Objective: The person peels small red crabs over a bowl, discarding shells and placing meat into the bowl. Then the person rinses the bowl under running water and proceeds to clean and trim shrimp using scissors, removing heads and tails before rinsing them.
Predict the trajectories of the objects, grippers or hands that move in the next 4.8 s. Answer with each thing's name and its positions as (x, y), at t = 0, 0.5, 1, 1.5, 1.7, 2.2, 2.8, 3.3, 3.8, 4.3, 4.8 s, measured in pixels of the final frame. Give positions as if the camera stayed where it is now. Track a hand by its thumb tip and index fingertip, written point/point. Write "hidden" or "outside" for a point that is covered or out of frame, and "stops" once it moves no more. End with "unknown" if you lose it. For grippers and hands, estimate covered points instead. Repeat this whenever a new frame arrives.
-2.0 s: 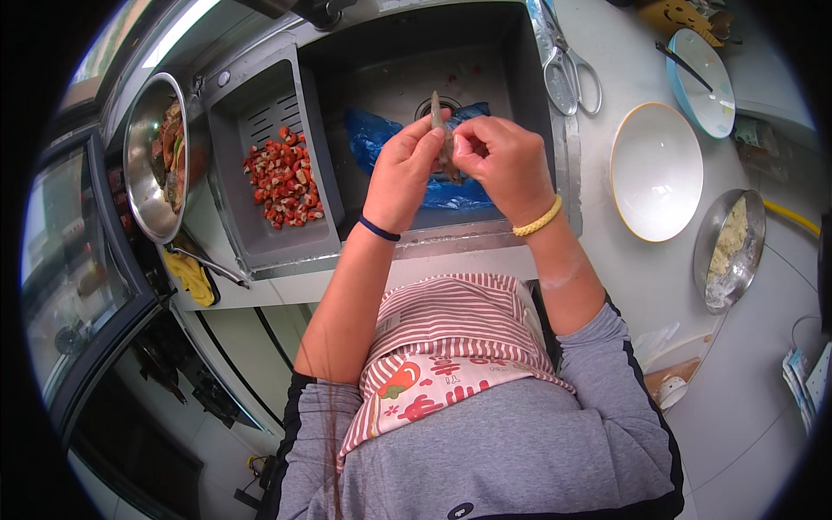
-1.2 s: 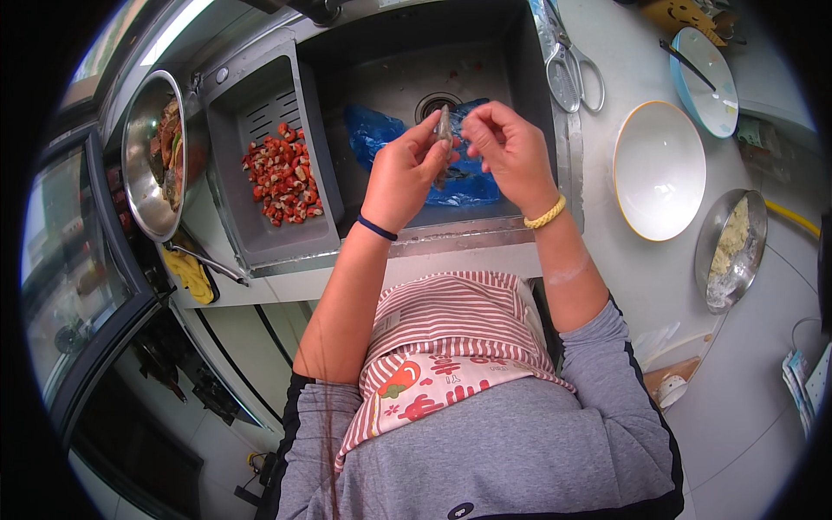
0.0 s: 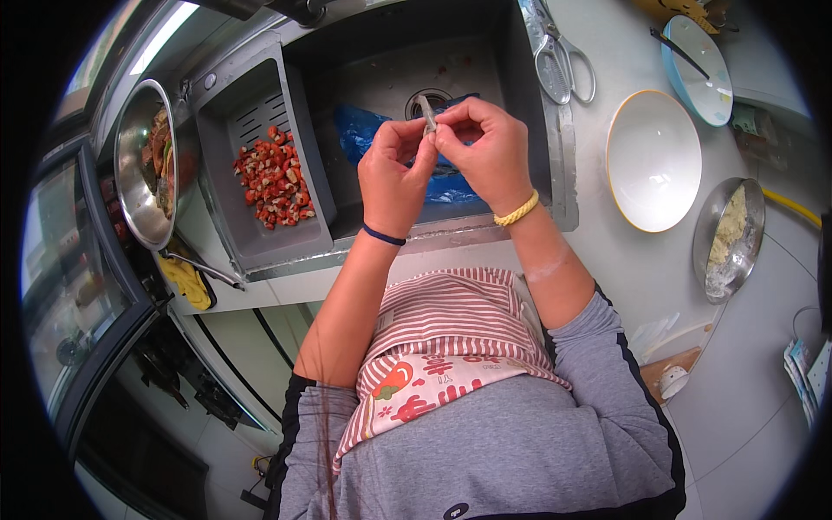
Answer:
raw grey shrimp: (429, 122) (428, 121) (434, 130) (432, 131) (431, 132) (427, 135) (429, 132) (427, 134) (406, 139) stops
left hand: (433, 138)/(424, 130) (431, 142)/(421, 130) (431, 140)/(426, 136) (430, 143)/(421, 140) (428, 146)/(419, 141) (422, 151)/(415, 146) (424, 157)/(417, 146) (419, 157)/(413, 145) (402, 134)/(395, 122) stops
right hand: (440, 129)/(443, 122) (440, 129)/(446, 126) (448, 127)/(453, 122) (464, 107)/(465, 112) (471, 103)/(472, 106) (472, 104)/(468, 97) (439, 130)/(445, 135) (451, 119)/(452, 122) (453, 79)/(453, 66) (463, 104)/(458, 83) (482, 100)/(482, 79)

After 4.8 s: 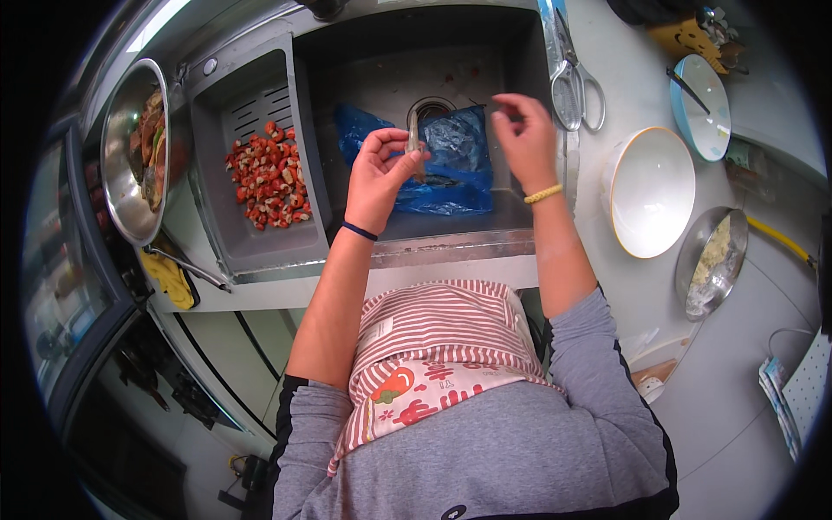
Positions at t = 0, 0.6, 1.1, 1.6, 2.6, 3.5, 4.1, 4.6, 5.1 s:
raw grey shrimp: (415, 146) (407, 152) (390, 164) (376, 173) (347, 168) (359, 173) (361, 173) (382, 186) (372, 170)
silver kitchen scissors: (572, 73) (571, 62) (477, 235) (431, 301) (389, 284) (381, 288) (389, 278) (396, 274) (396, 279)
left hand: (416, 149)/(407, 135) (394, 150)/(392, 152) (367, 158)/(376, 136) (339, 154)/(355, 147) (328, 160)/(352, 153) (343, 166)/(361, 157) (348, 166)/(370, 158) (370, 177)/(393, 170) (358, 154)/(393, 143)
right hand: (496, 117)/(497, 96) (561, 88)/(582, 67) (499, 282)/(462, 192) (458, 355)/(444, 265) (408, 343)/(405, 263) (395, 361)/(406, 275) (385, 341)/(414, 271) (412, 356)/(418, 273) (421, 365)/(415, 279)

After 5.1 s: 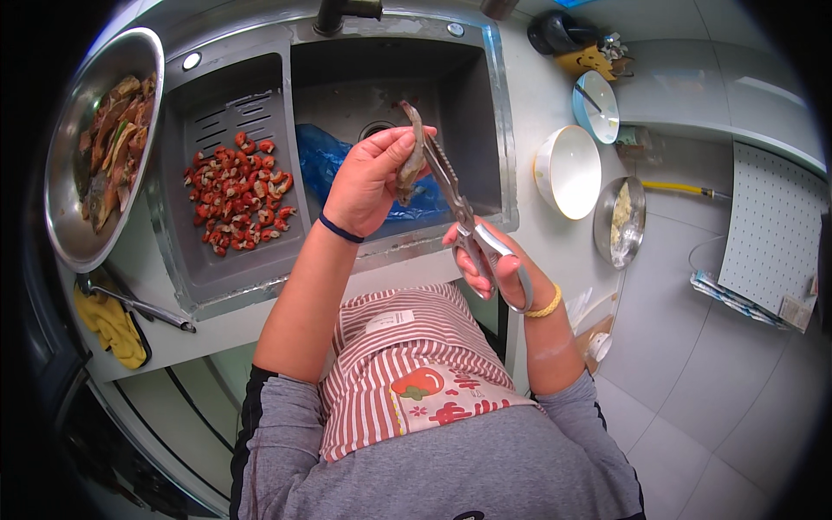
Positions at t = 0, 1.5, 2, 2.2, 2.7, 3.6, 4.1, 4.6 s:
raw grey shrimp: (416, 149) (423, 162) (428, 154) (426, 152) (406, 134) (414, 115) (417, 108) (417, 105)
silver kitchen scissors: (467, 221) (474, 224) (470, 213) (470, 212) (476, 176) (518, 81) stops
left hand: (411, 134)/(432, 130) (425, 161)/(418, 167) (433, 173)/(441, 146) (432, 170)/(436, 147) (409, 141)/(416, 145) (421, 123)/(423, 116) (420, 122)/(419, 106) (413, 122)/(416, 100)
right hand: (526, 261)/(449, 241) (534, 249)/(460, 254) (449, 240)/(459, 238) (447, 242)/(468, 235) (458, 218)/(484, 200) (466, 98)/(469, 95) (426, 112)/(428, 109) (421, 109)/(426, 109)

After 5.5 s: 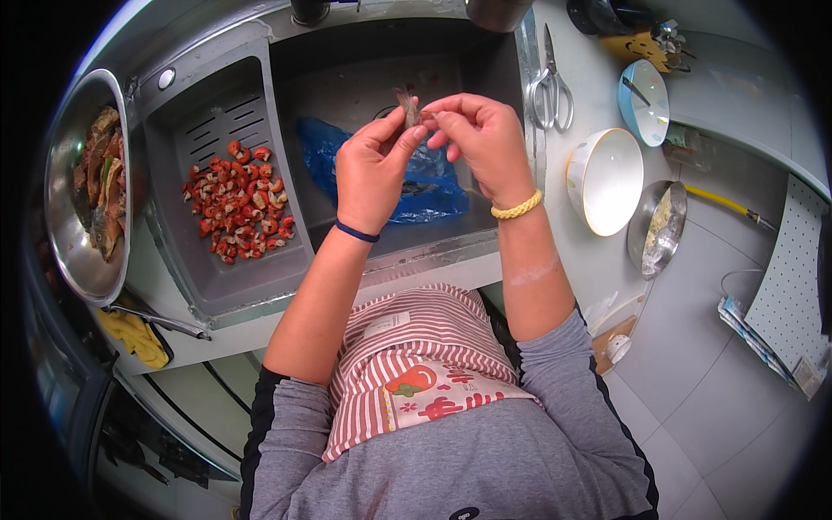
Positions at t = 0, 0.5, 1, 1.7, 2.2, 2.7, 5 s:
raw grey shrimp: (412, 117) (414, 116) (415, 117) (379, 166) (383, 131) (414, 107) hidden
left hand: (422, 129)/(414, 105) (423, 134)/(411, 112) (422, 134)/(410, 113) (356, 127)/(373, 119) (353, 105)/(364, 97) (376, 71)/(389, 67) (342, 10)/(361, 3)
right hand: (436, 114)/(426, 112) (427, 115)/(422, 116) (427, 108)/(424, 112) (435, 104)/(433, 92) (341, 5)/outside (368, 10)/outside (422, 138)/(430, 134)

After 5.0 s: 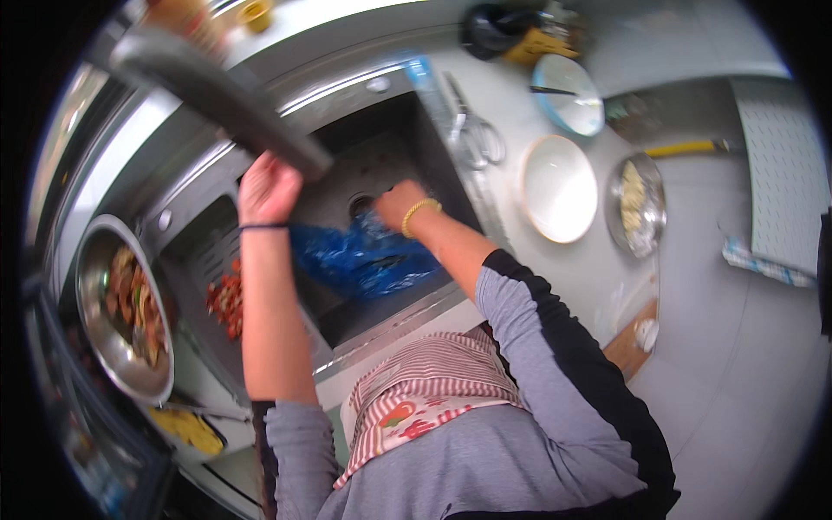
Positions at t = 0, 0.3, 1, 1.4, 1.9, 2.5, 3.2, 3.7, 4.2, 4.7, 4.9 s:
raw grey shrimp: hidden (374, 211) (548, 187) stops
raw grey shrimp: hidden hidden hidden hidden (383, 265) (355, 264) (350, 287) (352, 279) (350, 262) stops
silver kitchen scissors: (471, 127) (471, 127) (471, 127) (471, 127) (471, 127) (471, 127) (433, 175) (427, 351) (419, 341) (417, 336) (413, 337)
blue plastic bag: (364, 257) (364, 257) (366, 241) (360, 240) (364, 249) (309, 340) stops
left hand: (268, 142)/(283, 126) (285, 166)/(305, 155) (351, 235)/(366, 211) (344, 279)/(341, 249) (349, 266)/(359, 256) (342, 255)/(323, 220) (328, 290)/(299, 256) (332, 281)/(317, 257) (327, 267)/(313, 240) (320, 265)/(299, 237) (324, 268)/(304, 237)
right hand: (380, 216)/(387, 210) (396, 223)/(405, 216) (406, 275)/(398, 267) (375, 258)/(375, 256) (406, 253)/(393, 255) (403, 169)/(390, 152) (445, 202)/(427, 161) (462, 386)/(414, 332) (457, 377)/(409, 329) (469, 356)/(406, 335) (460, 366)/(404, 331)

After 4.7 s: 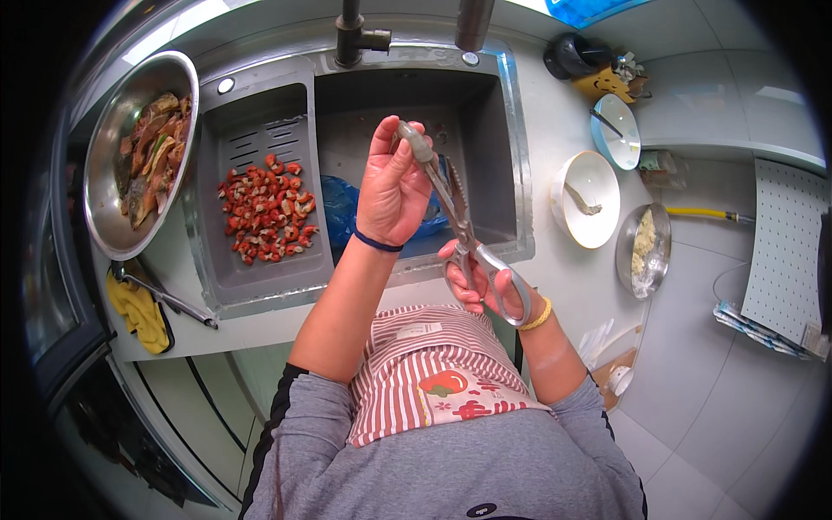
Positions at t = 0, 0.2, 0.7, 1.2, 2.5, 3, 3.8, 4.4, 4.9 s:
raw grey shrimp: (422, 152) (424, 153) (428, 156) (417, 165) (429, 175) (426, 178) (428, 158) (437, 165) (445, 172)
silver kitchen scissors: (467, 243) (465, 240) (465, 244) (454, 252) (472, 257) (477, 257) (468, 248) (474, 248) (480, 242)
left hand: (402, 146)/(392, 118) (405, 148)/(397, 119) (415, 153)/(411, 121) (388, 129)/(410, 137) (412, 152)/(411, 134) (411, 156)/(417, 137) (414, 146)/(440, 160) (428, 159)/(449, 168) (438, 170)/(454, 173)
right hand: (517, 270)/(442, 255) (509, 275)/(441, 251) (475, 272)/(451, 263) (445, 297)/(445, 260) (534, 289)/(454, 283) (543, 285)/(463, 286) (522, 286)/(451, 272) (531, 281)/(456, 273) (529, 281)/(462, 271)

